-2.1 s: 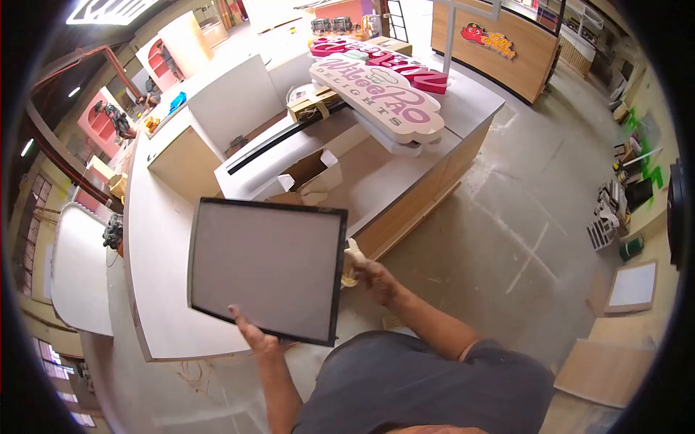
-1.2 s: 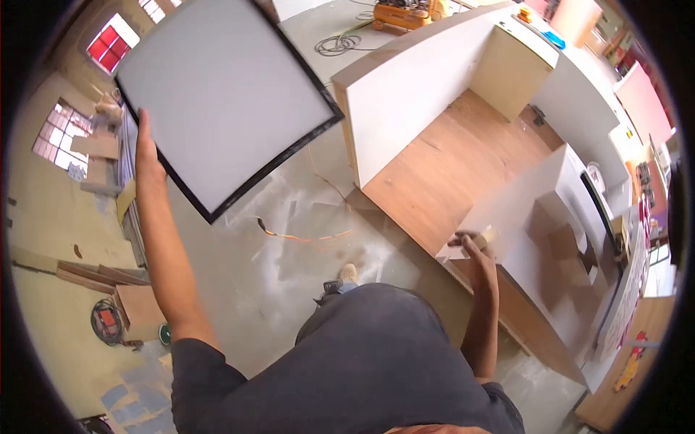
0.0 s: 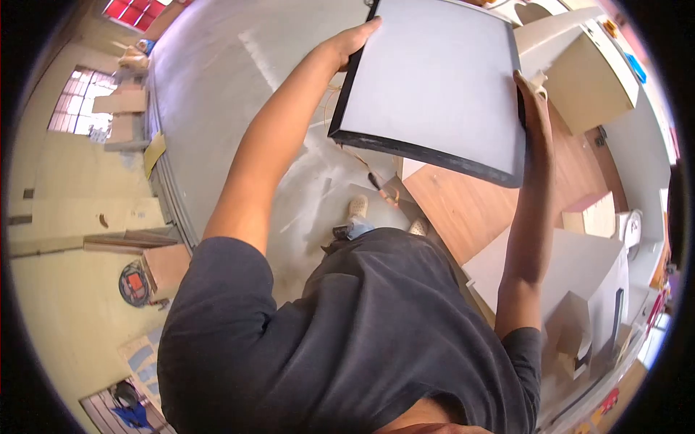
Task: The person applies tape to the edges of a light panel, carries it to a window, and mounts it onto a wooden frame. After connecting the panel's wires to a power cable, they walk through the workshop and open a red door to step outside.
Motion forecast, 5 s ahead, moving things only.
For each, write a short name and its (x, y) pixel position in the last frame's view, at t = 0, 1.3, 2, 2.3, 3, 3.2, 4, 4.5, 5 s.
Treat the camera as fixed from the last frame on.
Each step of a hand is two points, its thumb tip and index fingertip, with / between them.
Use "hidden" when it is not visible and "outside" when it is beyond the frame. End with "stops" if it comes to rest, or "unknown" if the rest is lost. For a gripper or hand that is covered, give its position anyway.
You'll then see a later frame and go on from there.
black-framed white light panel: (432, 87) (416, 81) (423, 80) (429, 88) (433, 88) (433, 88) (433, 88) (433, 75) (437, 80)
roll of masking tape: (539, 85) (519, 143) (522, 133) (521, 139) (497, 199) (459, 217) (381, 211) (403, 249) (431, 225)
left hand: (389, 21)/(395, 41) (348, 81)/(359, 87) (368, 91)/(368, 103) (370, 90)/(372, 101) (357, 94)/(366, 97) (399, 131)/(413, 122) (375, 172)/(390, 170) (421, 176)/(436, 186) (421, 186)/(435, 189)
right hand: (516, 70)/(516, 75) (495, 118)/(495, 121) (500, 116)/(500, 120) (504, 124)/(506, 128) (486, 187)/(485, 188) (438, 205)/(442, 206) (354, 197)/(366, 209) (395, 240)/(395, 240) (420, 211)/(425, 215)

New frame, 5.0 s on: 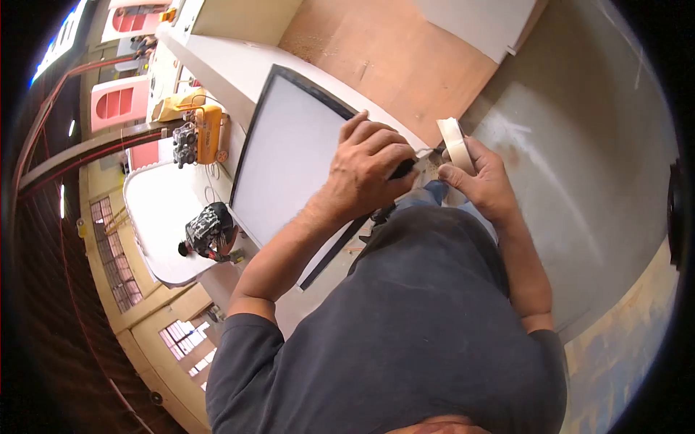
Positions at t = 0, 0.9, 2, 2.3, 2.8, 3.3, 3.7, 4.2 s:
black-framed white light panel: (301, 163) (333, 176) (325, 166) (324, 165) (322, 167) (332, 164) (333, 162) (318, 178)
roll of masking tape: (456, 148) (444, 155) (316, 41) (306, 44) (306, 49) (314, 46) (289, 41) (287, 48)
left hand: (411, 172)/(409, 156) (287, 60)/(297, 65) (225, 235)/(244, 199) (228, 230)/(250, 197) (233, 217)/(241, 195) (234, 196)/(250, 188) (247, 195)/(252, 187) (273, 248)/(296, 233)
right hand: (441, 168)/(446, 156) (426, 186)/(432, 156) (310, 47)/(325, 51) (302, 55)/(324, 55) (295, 60)/(323, 57) (298, 33)/(303, 48) (281, 51)/(292, 53) (288, 52)/(292, 62)

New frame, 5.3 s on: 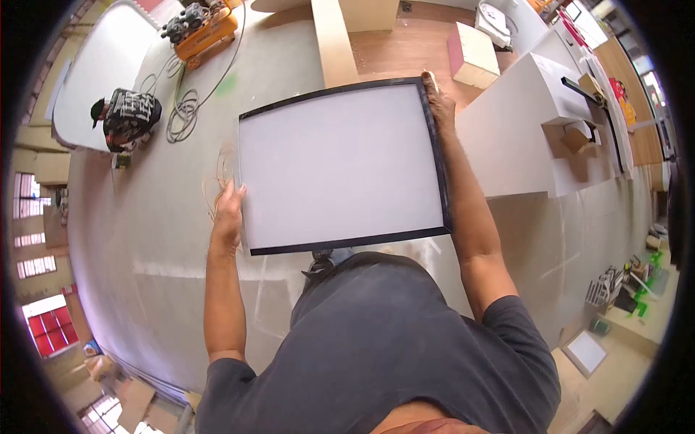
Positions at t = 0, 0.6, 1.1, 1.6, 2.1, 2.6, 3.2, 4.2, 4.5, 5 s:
roll of masking tape: (433, 84) (438, 122) (454, 121) (463, 101) (457, 105) (467, 157) (459, 142) (457, 153) stops
left hand: (243, 186)/(244, 174) (247, 160)/(230, 145) (421, 64)/(416, 69) (468, 81)/(460, 78) (438, 62)/(430, 63) (428, 73)/(421, 75) (421, 73)/(415, 79) (416, 86)/(414, 91) stops
right hand: (426, 71)/(417, 87) (425, 124)/(429, 118) (448, 122)/(442, 123) (466, 107)/(458, 112) (468, 100)/(456, 114) (482, 161)/(473, 173) (475, 146)/(464, 153) (468, 161)/(461, 165) (468, 161)/(462, 165) (471, 164)/(466, 166)

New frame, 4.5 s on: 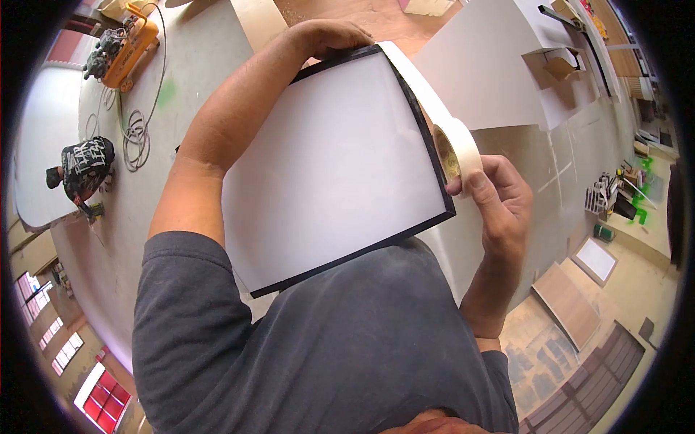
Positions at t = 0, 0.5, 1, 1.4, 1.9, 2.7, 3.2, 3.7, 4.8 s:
black-framed white light panel: (319, 170) (320, 170) (321, 165) (335, 176) (353, 183) (341, 179) (336, 175) (336, 177) (332, 173)
roll of masking tape: (457, 153) (462, 155) (457, 161) (468, 175) (481, 279) (455, 261) (454, 259) (444, 245) (434, 227)
left hand: (377, 44)/(376, 51) (379, 47)/(376, 49) (386, 33)/(375, 43) (407, 51)/(392, 60) (402, 50)/(380, 64) (395, 45)/(375, 53) (393, 41)/(375, 47) (393, 44)/(375, 58) (428, 90)/(428, 72)
right hand: (474, 168)/(464, 165) (479, 170)/(470, 165) (474, 177)/(466, 174) (484, 186)/(472, 188) (486, 269)/(475, 277) (456, 254)/(450, 263) (454, 252)/(448, 261) (444, 242)/(440, 253) (432, 223)/(427, 234)

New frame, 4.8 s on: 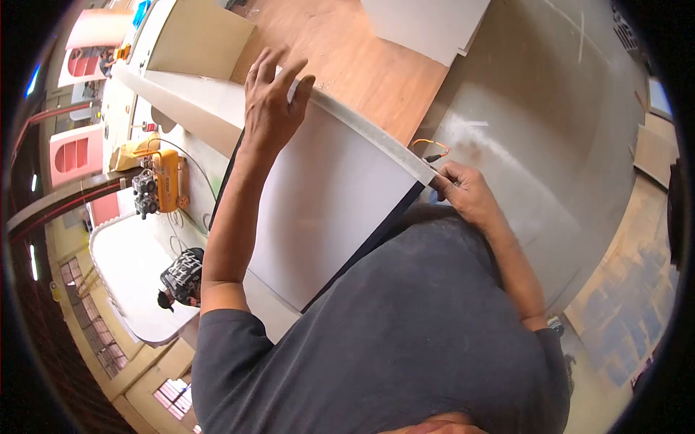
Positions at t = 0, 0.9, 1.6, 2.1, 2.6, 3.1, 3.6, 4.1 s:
black-framed white light panel: (306, 193) (306, 193) (304, 179) (308, 179) (323, 181) (323, 181) (323, 181) (298, 190)
roll of masking tape: (439, 178) (429, 170) (442, 183) (418, 162) (399, 154) (412, 152) hidden hidden
left hand: (311, 77)/(303, 62) (396, 175)/(406, 143) (413, 192)/(411, 153) (416, 193)/(411, 154) (396, 138)/(398, 105) (394, 140)/(383, 146) (402, 125)/(394, 132) (272, 74)/(274, 78)
right hand: (430, 176)/(439, 187) (430, 177)/(432, 183) (449, 195)/(451, 202) (424, 178)/(426, 183) (415, 173)/(414, 171) (423, 174)/(424, 167) (406, 151)/(395, 154) (388, 121)/(382, 138)

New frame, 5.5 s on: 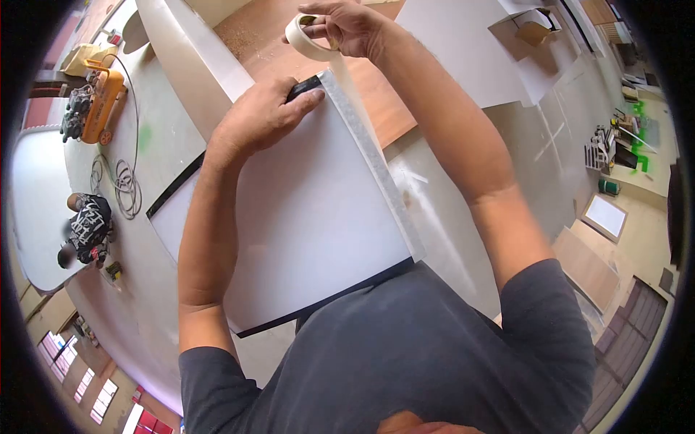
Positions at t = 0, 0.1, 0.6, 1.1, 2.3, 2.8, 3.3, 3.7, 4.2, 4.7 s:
black-framed white light panel: (288, 212) (286, 211) (271, 211) (265, 211) (264, 214) (267, 214) (277, 217) (279, 222) (297, 221) (296, 220)
roll of masking tape: (313, 37) (304, 38) (297, 32) (298, 23) (332, 87) (375, 150) (380, 171) (403, 198) (448, 295) (432, 288)
left hand: (321, 90)/(293, 102) (318, 97)/(292, 108) (318, 99)/(292, 105) (319, 100)/(291, 111) (306, 80)/(293, 104) (304, 75)/(294, 102) (337, 75)/(314, 80) (349, 66)/(336, 75) (350, 69)/(331, 73) (349, 72)/(330, 72)
right hand: (299, 6)/(298, 18) (284, 8)/(283, 21) (268, 4)/(270, 13) outside/(269, 4) (346, 37)/(318, 88) (390, 120)/(358, 152) (398, 137)/(364, 165) (429, 175)/(398, 194) (449, 280)/(439, 298) (431, 278)/(426, 298)

